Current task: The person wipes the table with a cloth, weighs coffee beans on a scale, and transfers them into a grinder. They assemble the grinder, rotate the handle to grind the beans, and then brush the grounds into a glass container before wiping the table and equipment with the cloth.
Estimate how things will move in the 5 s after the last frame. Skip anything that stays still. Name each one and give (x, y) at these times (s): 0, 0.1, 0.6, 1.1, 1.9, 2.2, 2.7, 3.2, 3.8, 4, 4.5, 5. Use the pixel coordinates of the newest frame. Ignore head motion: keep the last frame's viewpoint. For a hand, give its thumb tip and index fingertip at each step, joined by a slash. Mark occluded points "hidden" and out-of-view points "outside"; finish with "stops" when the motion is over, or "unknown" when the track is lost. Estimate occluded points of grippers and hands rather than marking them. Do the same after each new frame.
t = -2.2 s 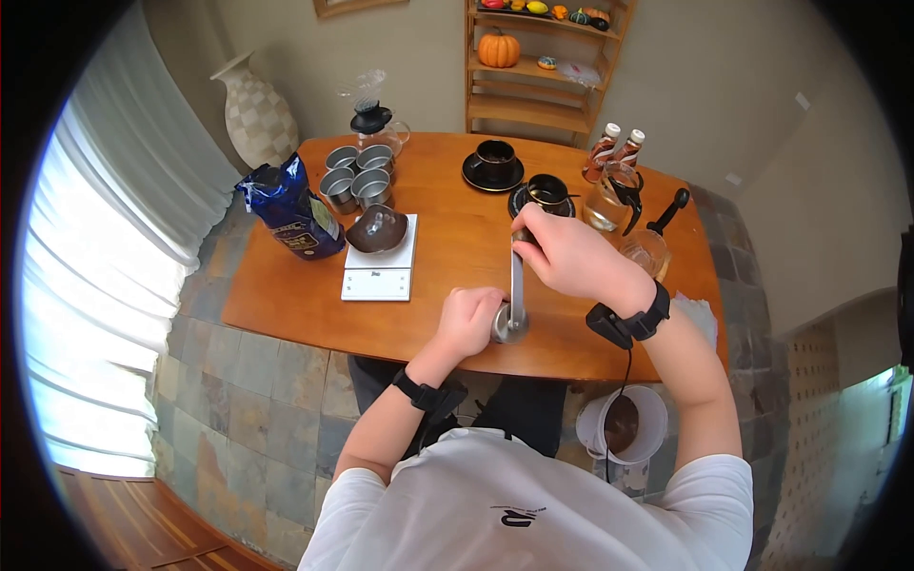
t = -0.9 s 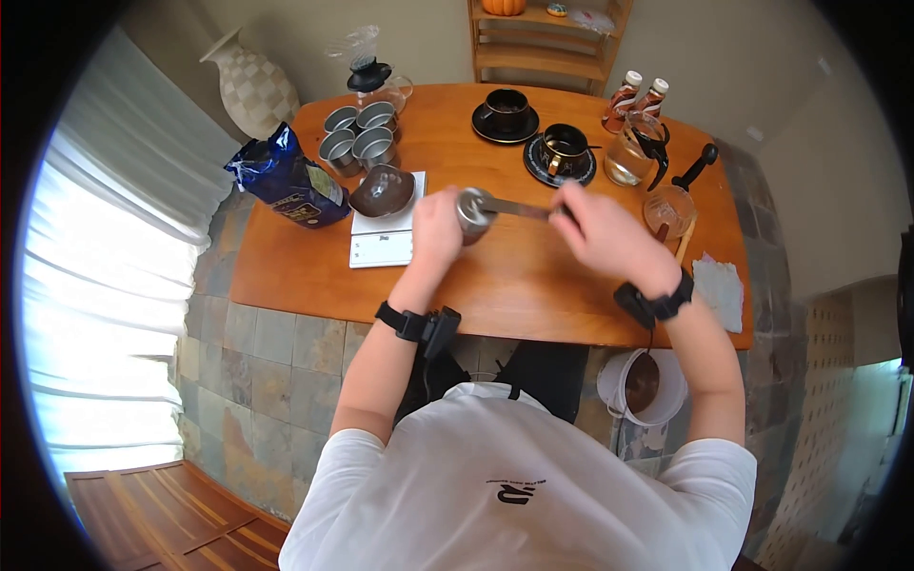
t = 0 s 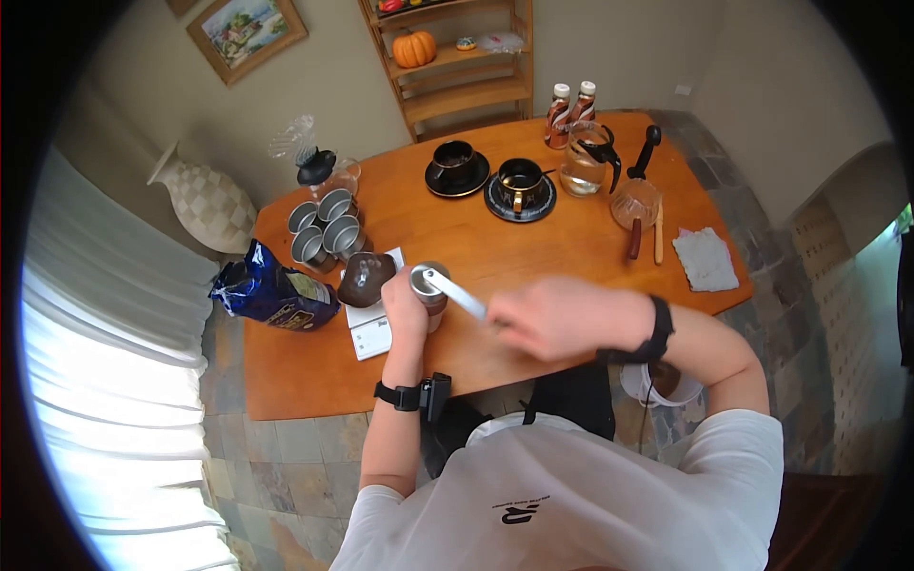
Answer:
steel manual coffee grinder: (430, 288) (481, 280) (479, 294) (496, 295) (465, 290) (438, 305) (432, 292) (486, 288) (475, 302) (480, 295) (535, 325) (482, 322)
left hand: (435, 272)/(444, 275) (468, 281)/(476, 278) (470, 279)/(479, 284) (474, 284)/(483, 295) (466, 276)/(466, 280) (426, 273)/(453, 288) (433, 269)/(454, 277) (483, 278)/(483, 283) (446, 275)/(463, 268) (464, 274)/(474, 259) (506, 295)/(517, 286) (471, 294)/(481, 296)
right hand: (503, 327)/(498, 312) (465, 349)/(457, 331) (502, 375)/(495, 356) (473, 349)/(472, 334) (461, 365)/(460, 348) (511, 299)/(512, 283) (501, 340)/(500, 324) (468, 348)/(464, 332) (504, 249)/(502, 235) (476, 358)/(470, 343) (482, 278)/(479, 266) (511, 264)/(512, 247)

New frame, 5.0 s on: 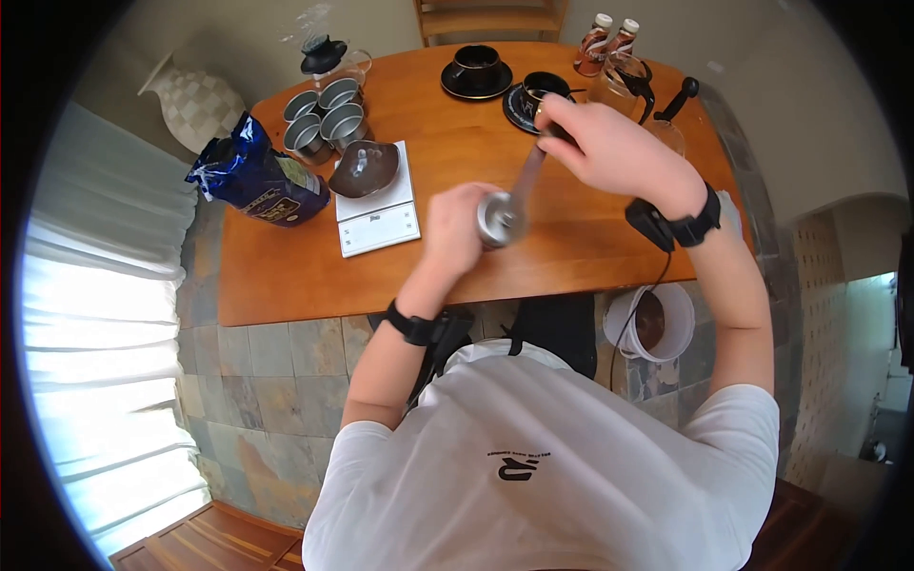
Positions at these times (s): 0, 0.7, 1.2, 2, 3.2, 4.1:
steel manual coffee grinder: (496, 220) (550, 233) (452, 195) (487, 221) (505, 152) (495, 169)
left hand: (487, 188)/(495, 195) (525, 202)/(527, 208) (462, 184)/(478, 190) (475, 184)/(497, 204) (486, 132)/(508, 145) (475, 143)/(500, 147)
right hand: (542, 158)/(546, 141) (540, 159)/(542, 139) (550, 228)/(546, 209) (550, 170)/(560, 156) (490, 234)/(493, 212) (561, 145)/(558, 138)

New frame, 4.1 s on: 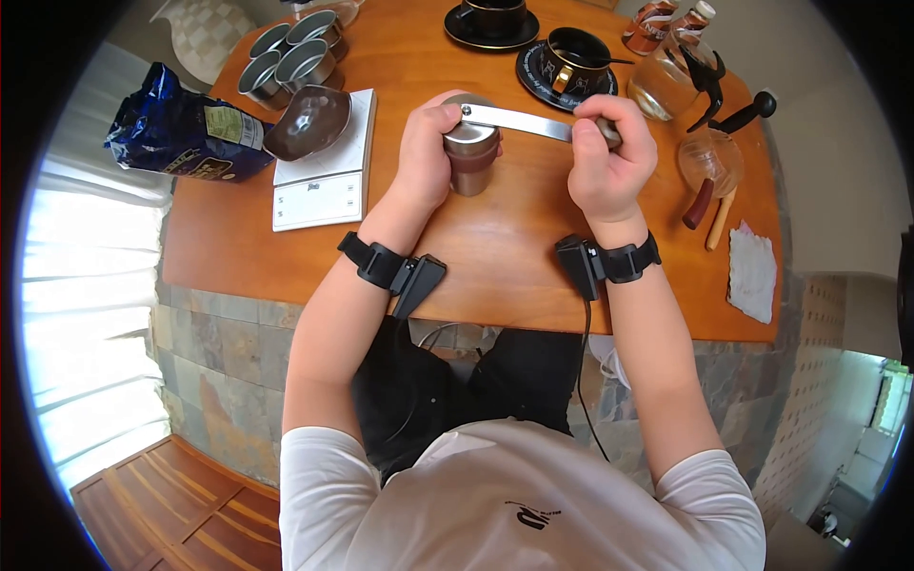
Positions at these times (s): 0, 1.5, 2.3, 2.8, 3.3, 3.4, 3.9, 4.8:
steel manual coffee grinder: (470, 144) (498, 173) (458, 159) (473, 172) (543, 225) (492, 156) (431, 179) (416, 154)
left hand: (447, 102)/(490, 113) (479, 112)/(510, 149) (443, 103)/(491, 132) (414, 117)/(479, 139) (511, 172)/(533, 182) (442, 124)/(480, 129) (459, 149)/(483, 159) (451, 112)/(472, 125)
right hand: (581, 127)/(579, 115) (580, 94)/(588, 86) (398, 314)/(394, 298) (592, 105)/(622, 94) (607, 97)/(629, 83) (634, 151)/(652, 139) (595, 266)/(610, 246) (524, 283)/(534, 259)

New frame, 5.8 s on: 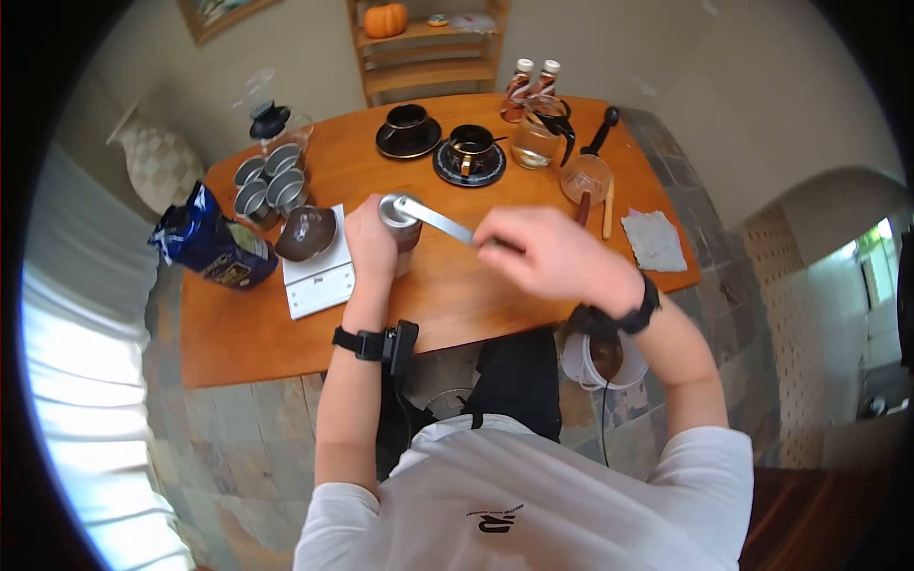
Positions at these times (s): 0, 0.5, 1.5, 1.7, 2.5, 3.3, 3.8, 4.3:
steel manual coffee grinder: (400, 224) (429, 225) (474, 269) (424, 244) (421, 242) (396, 258) (399, 253) (434, 266)
left hand: (380, 200)/(400, 210) (432, 215)/(427, 215) (457, 243)/(464, 250) (428, 237)/(428, 239) (417, 224)/(434, 242) (390, 237)/(409, 255) (399, 232)/(415, 244) (428, 253)/(432, 257)
right hand: (487, 251)/(484, 240) (458, 279)/(459, 266) (476, 202)/(481, 192) (450, 318)/(445, 304) (455, 302)/(450, 289) (481, 273)/(477, 261) (480, 311)/(471, 300) (446, 337)/(431, 326)

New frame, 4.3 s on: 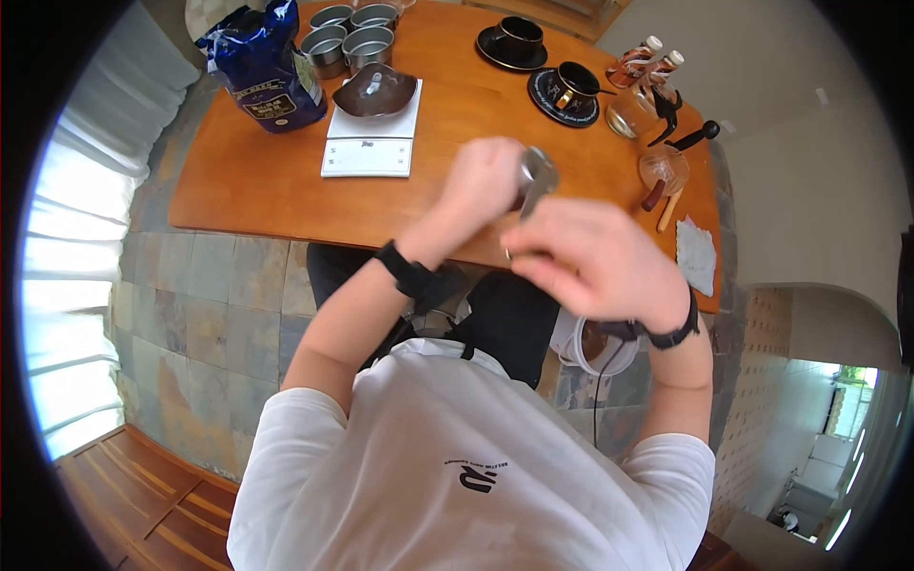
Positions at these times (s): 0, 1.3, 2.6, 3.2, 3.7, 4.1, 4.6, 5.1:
steel manual coffee grinder: (533, 174) (502, 166) hidden (522, 202) (480, 145) (498, 163) (499, 142) (541, 206)
left hand: (519, 160)/(515, 166) (501, 142)/(506, 147) (543, 167)/(541, 174) (502, 161)/(513, 172) (478, 125)/(493, 138) (502, 144)/(508, 149) (491, 130)/(502, 139) (528, 157)/(527, 163)
right hand: (534, 252)/(526, 232) (585, 168)/(586, 152) (550, 170)/(552, 148) (564, 127)/(568, 117) (578, 162)/(579, 150) (586, 159)/(589, 148) (537, 228)/(535, 209) (535, 170)/(536, 151)

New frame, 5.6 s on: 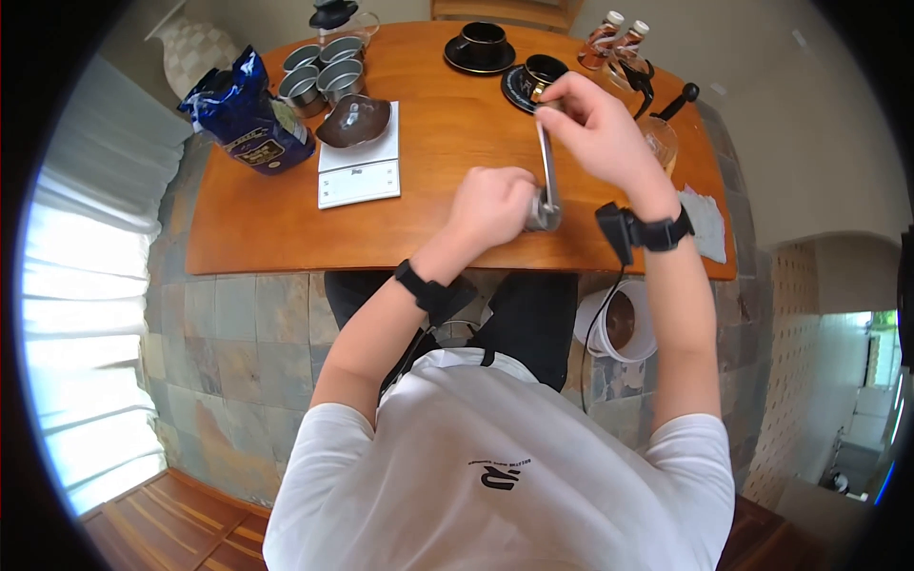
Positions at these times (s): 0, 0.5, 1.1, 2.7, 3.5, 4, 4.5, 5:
steel manual coffee grinder: (541, 210) (457, 153) hidden hidden (465, 161) (464, 158) (455, 143) (486, 162)
left hand: (520, 177)/(518, 187) (463, 136)/(475, 150) (514, 173)/(517, 177) (504, 156)/(513, 165) (456, 138)/(479, 153) (456, 135)/(480, 147) (437, 112)/(466, 123) (454, 131)/(491, 139)
right hand: (540, 132)/(543, 124) (537, 204)/(539, 192) (503, 182)/(507, 167) (487, 151)/(486, 136) (547, 151)/(551, 143) (552, 166)/(556, 157) (553, 152)/(558, 142) (576, 182)/(577, 173)

